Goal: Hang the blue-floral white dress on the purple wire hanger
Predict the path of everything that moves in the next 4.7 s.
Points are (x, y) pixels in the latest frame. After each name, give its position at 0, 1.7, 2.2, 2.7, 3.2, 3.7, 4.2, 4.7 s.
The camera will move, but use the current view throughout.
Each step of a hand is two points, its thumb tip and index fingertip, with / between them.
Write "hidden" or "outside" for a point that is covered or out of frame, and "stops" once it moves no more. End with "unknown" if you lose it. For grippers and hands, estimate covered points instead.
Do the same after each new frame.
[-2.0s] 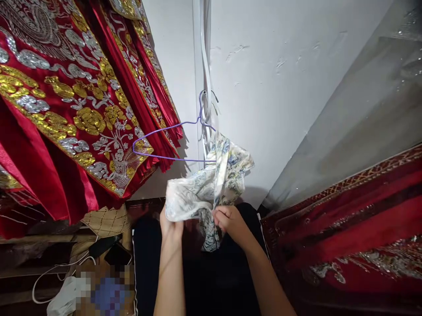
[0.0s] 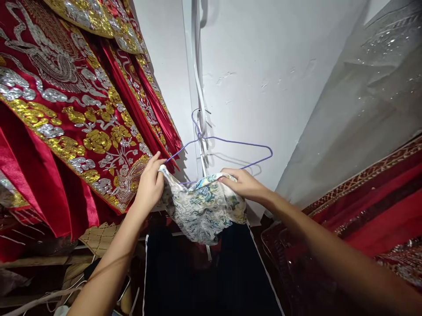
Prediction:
blue-floral white dress: (206, 206) (219, 183) (181, 250) (212, 201) (206, 205) (201, 199) (210, 191) (214, 192)
purple wire hanger: (208, 156) (198, 142) (185, 193) (233, 143) (212, 157) (202, 153) stops
left hand: (163, 170)/(170, 163) (162, 153)/(167, 149) (186, 189)/(180, 177) (160, 167)/(185, 171) (176, 206)/(174, 197) (182, 217)/(182, 210) (211, 228)/(213, 231) (214, 206)/(211, 197)
right hand: (221, 177)/(221, 184) (273, 129)/(249, 132) (223, 186)/(213, 167) (270, 143)/(271, 149) (248, 158)/(247, 153) (209, 212)/(209, 224) (208, 220)/(211, 237) (213, 153)/(211, 166)

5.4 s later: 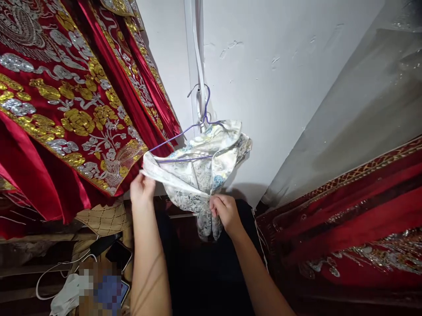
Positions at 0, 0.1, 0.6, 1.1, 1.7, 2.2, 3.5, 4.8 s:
blue-floral white dress: (201, 176) (207, 180) (211, 228) (212, 200) (199, 196) (199, 191) hidden (202, 186)
purple wire hanger: (200, 139) (200, 139) (200, 139) (200, 139) (200, 139) (200, 139) (211, 154) (196, 140)
left hand: (144, 171)/(145, 166) (155, 183)/(155, 180) (213, 207)/(218, 210) (200, 208)/(201, 210) (161, 175)/(163, 179) (164, 161)/(169, 162) (203, 140)/(204, 144) (182, 200)/(180, 194)
right hand: (211, 197)/(212, 211) (212, 203)/(213, 218) (214, 192)/(198, 203) (219, 156)/(214, 151) (228, 160)/(225, 162) (227, 169)/(222, 170) unknown

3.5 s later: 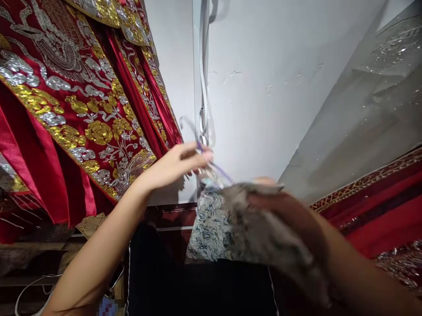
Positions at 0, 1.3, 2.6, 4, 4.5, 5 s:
blue-floral white dress: hidden (202, 196) (192, 197) (198, 183) (206, 198) (216, 215)
purple wire hanger: (212, 167) (200, 153) stops
left hand: (207, 154)/(207, 157) (181, 210)/(179, 204) (176, 220)/(163, 212) (153, 148)/(158, 150) (174, 203)/(177, 206) (227, 230)/(235, 232)

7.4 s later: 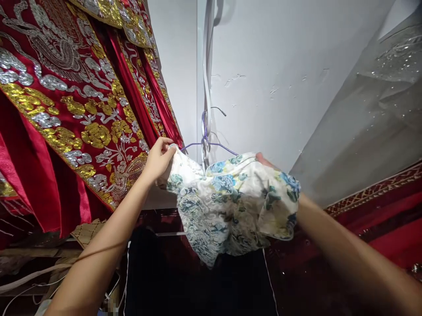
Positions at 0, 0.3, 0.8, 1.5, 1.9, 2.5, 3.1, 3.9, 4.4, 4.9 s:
blue-floral white dress: (224, 204) (221, 200) (210, 192) (163, 239) (200, 191) (199, 201) (203, 194) (210, 196) (205, 193) (219, 232)
purple wire hanger: (208, 154) (207, 153) (188, 140) (191, 182) (218, 144) (210, 159) stops
left hand: (174, 148)/(174, 143) (174, 147)/(170, 153) (178, 134)/(170, 147) unknown
right hand: (254, 154)/(236, 171) (252, 153)/(236, 165) (276, 139)/(237, 154) (219, 191)/(222, 166) (246, 169)/(253, 142) (208, 220)/(208, 233) (208, 223)/(209, 234) (216, 166)/(214, 174) (213, 219)/(214, 230) (221, 211)/(209, 220)

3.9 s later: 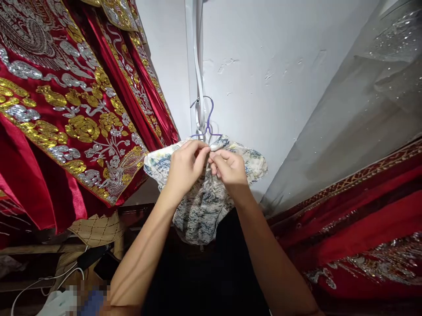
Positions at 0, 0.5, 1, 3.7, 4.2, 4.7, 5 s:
blue-floral white dress: (204, 186) (201, 185) (215, 220) hidden (158, 257) (199, 181) (197, 191)
purple wire hanger: (207, 137) (207, 137) (207, 137) hidden (169, 201) (203, 128) (195, 147)
left hand: (209, 149)/(211, 148) (150, 187)/(152, 190) (197, 206)/(201, 210) (171, 137)/(176, 133) (178, 159)/(157, 198) (135, 164)/(165, 161) (169, 190)/(171, 186)
right hand: (209, 156)/(208, 164) (209, 209)/(210, 219) (216, 200)/(205, 210) unknown

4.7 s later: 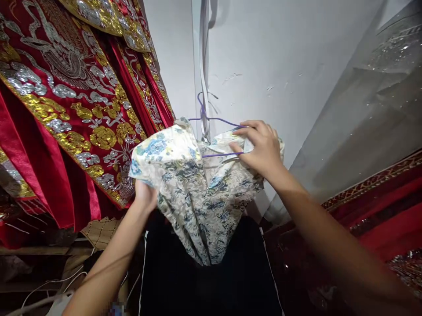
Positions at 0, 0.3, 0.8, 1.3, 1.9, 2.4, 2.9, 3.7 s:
blue-floral white dress: (206, 186) (203, 196) (196, 190) (197, 192) (197, 187) (201, 193) (204, 190) (208, 236)
purple wire hanger: (210, 136) (201, 154) stops
left hand: (147, 169)/(173, 166) (176, 195)/(177, 191) (195, 217)/(186, 205) (195, 225)/(190, 219) (206, 227)/(206, 234) (202, 156)/(202, 157) (142, 182)/(148, 178) (209, 214)/(213, 202)
right hand: (235, 146)/(233, 137) (228, 178)/(212, 168) (215, 209)/(213, 214) (203, 221)/(203, 231) (208, 154)/(208, 163) (203, 156)/(203, 165) (209, 210)/(210, 222) (216, 202)/(197, 213)

